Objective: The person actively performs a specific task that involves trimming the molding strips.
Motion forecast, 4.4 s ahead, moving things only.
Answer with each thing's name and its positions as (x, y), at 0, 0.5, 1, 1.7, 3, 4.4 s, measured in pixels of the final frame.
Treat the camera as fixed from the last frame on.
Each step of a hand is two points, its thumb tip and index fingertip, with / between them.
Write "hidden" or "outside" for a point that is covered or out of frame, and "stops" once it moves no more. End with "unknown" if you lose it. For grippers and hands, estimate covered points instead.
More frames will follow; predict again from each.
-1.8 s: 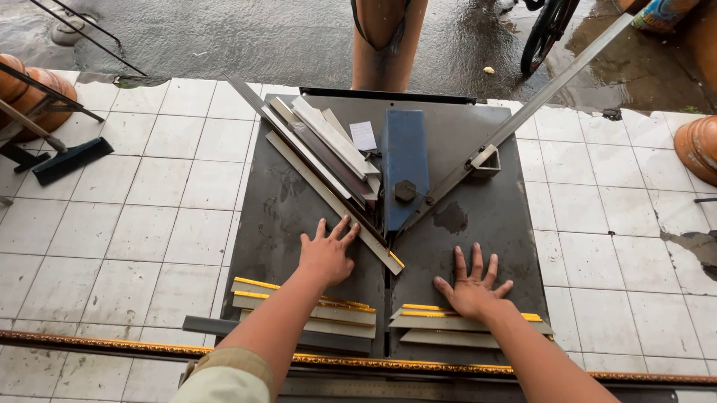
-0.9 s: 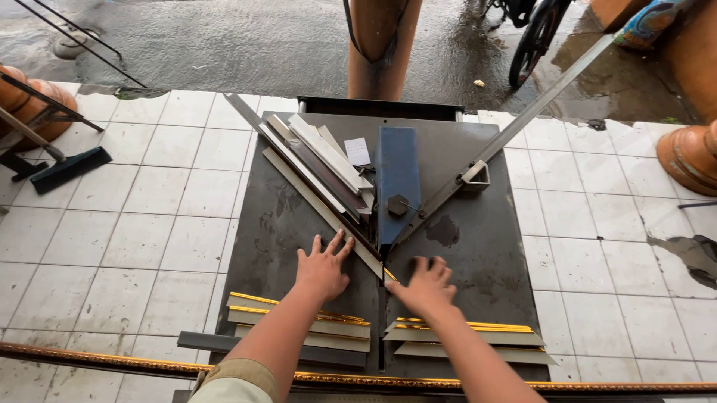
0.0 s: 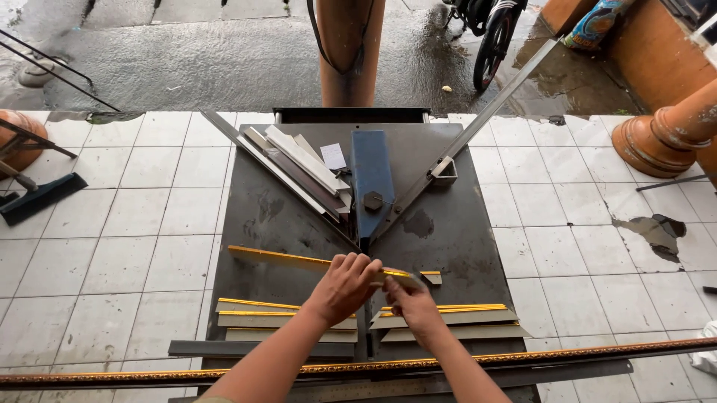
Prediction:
long gray molding strip with gold edge: (323, 265) (400, 239) (385, 245) (383, 246) (385, 239) (388, 211)
left hand: (378, 285)/(378, 267) (330, 289)/(328, 277) (341, 308)/(332, 291) (336, 309)/(326, 304) (339, 301)/(338, 291) (339, 270)/(335, 270)
right hand: (387, 279)/(381, 278) (446, 224)/(444, 225) (397, 238)/(404, 229) (394, 240)/(401, 223) (402, 247)/(400, 224) (401, 224)/(393, 204)

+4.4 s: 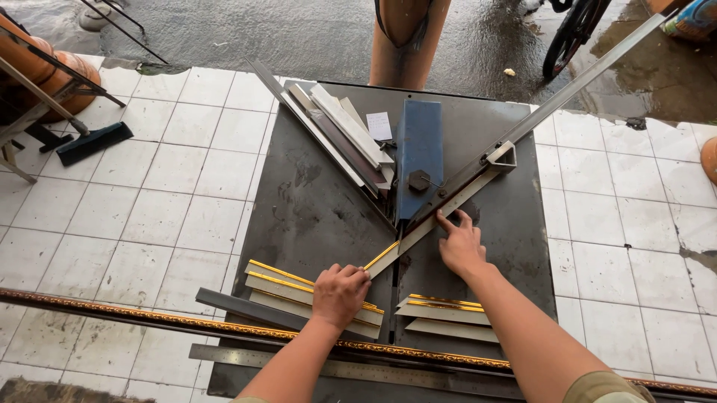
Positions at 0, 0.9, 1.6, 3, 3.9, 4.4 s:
long gray molding strip with gold edge: (431, 223) (451, 242) (465, 312) (472, 338) stops
short gray and gold molding offcut: hidden (373, 294) (345, 362) (468, 400) outside outside
left hand: (368, 282)/(363, 279) (352, 312)/(354, 303) (333, 392)/(329, 369) outside/(451, 401) outside outside
right hand: (444, 240)/(438, 215) (454, 266)/(445, 253) (478, 307)/(460, 293) (545, 387)/(546, 393) outside outside/(602, 399)

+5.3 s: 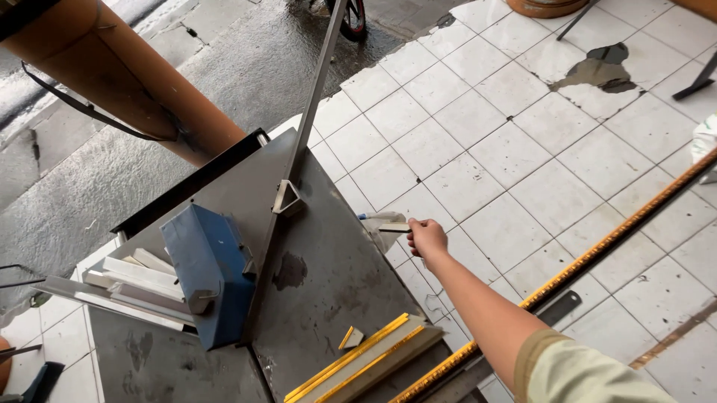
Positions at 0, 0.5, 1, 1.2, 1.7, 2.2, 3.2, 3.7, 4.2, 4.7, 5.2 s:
short gray and gold molding offcut: (395, 228) (398, 206) (259, 366) (244, 370) (245, 365) (246, 362) (247, 356) outside (357, 375) (434, 237) hidden
small gray and gold molding piece: hidden hidden hidden hidden hidden hidden hidden (273, 361) (380, 363) (439, 229) hidden
right hand: (411, 222)/(412, 228) (411, 216)/(410, 220) (277, 344)/(279, 349) (260, 356)/(269, 343) (261, 364)/(255, 349) (263, 363)/(262, 345) (263, 358)/(262, 338) (270, 377)/(288, 361) (360, 378)/(357, 366) (439, 248)/(432, 237) (379, 226)/(374, 216)

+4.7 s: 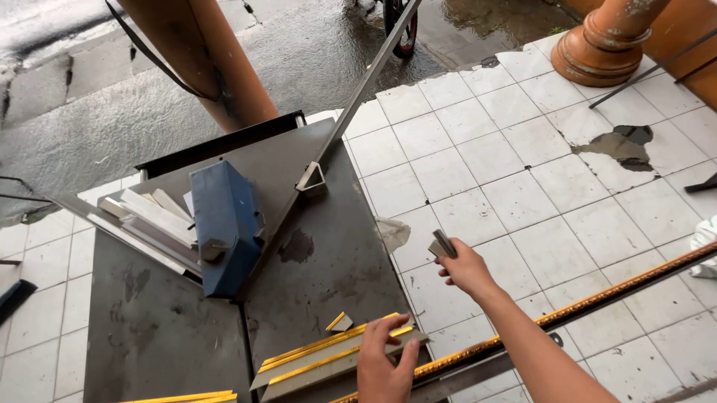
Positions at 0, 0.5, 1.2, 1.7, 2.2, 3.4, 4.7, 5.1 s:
gray molding strip with gold edge: outside outside outside outside outside (114, 346) (156, 308) (156, 308)
right hand: (441, 258)/(436, 248) (385, 229)/(382, 219) (425, 224)/(432, 256) outside/(220, 397) outside (223, 333)/(241, 315) (290, 307)/(282, 290) (299, 309)/(284, 287)

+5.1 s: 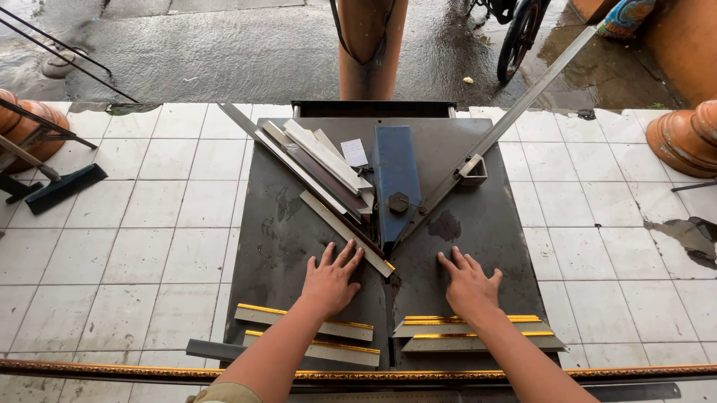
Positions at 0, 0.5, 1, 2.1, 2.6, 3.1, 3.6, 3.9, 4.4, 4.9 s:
small wedge-shaped molding offcut: (480, 305) (480, 305) (480, 305) (480, 305) (480, 305) (480, 305) (480, 305) (474, 306) (502, 279) (564, 268)
gray molding strip with gold edge: (347, 234) (349, 225) (349, 213) (348, 236) (349, 215) (348, 236) (344, 249) (320, 287) (442, 292) (531, 309)
left hand: (356, 285)/(361, 250) (346, 274)/(362, 243) (348, 264)/(362, 231) (348, 289)/(362, 254) (351, 263)/(363, 231) (351, 286)/(362, 252) (353, 297)/(360, 267) (342, 303)/(347, 282) (444, 301)/(439, 289) (519, 286)/(527, 284)
right hand: (456, 279)/(441, 255) (456, 271)/(441, 247) (456, 259)/(439, 236) (452, 284)/(441, 258) (450, 261)/(440, 236) (442, 282)/(440, 256) (400, 284)/(408, 284) (478, 295)/(475, 285) (500, 285)/(500, 277) (584, 265)/(581, 262)

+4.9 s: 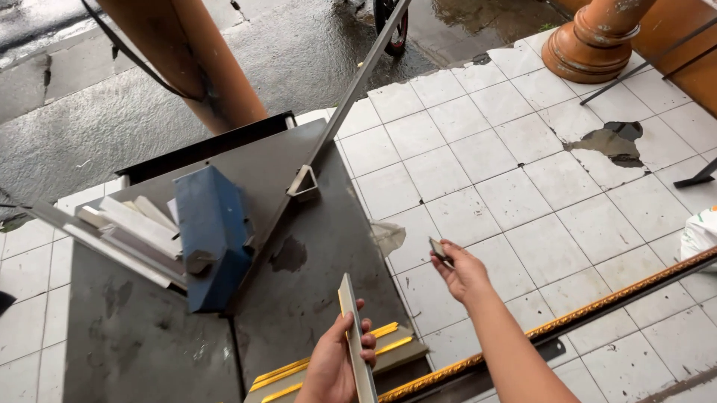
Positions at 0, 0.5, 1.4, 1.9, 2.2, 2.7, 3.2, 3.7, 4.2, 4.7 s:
small wedge-shaped molding offcut: (439, 251) (380, 226) hidden hidden hidden hidden hidden hidden hidden hidden
gray molding strip with gold edge: (355, 339) (338, 329) (288, 399) outside outside outside outside outside outside outside
long steel ruler: (470, 386) (470, 386) (470, 386) (470, 386) outside outside outside outside outside outside
long ornate black and gold molding: (414, 387) (414, 387) (414, 387) (414, 387) (414, 387) (414, 387) (414, 387) (414, 387) (414, 387) outside
left hand: (348, 312)/(361, 303) (331, 325)/(340, 310) (216, 376)/(239, 373) outside outside outside outside outside outside outside
right hand: (444, 246)/(442, 244) (385, 220)/(387, 226) (401, 256)/(395, 284) outside outside outside outside outside outside outside

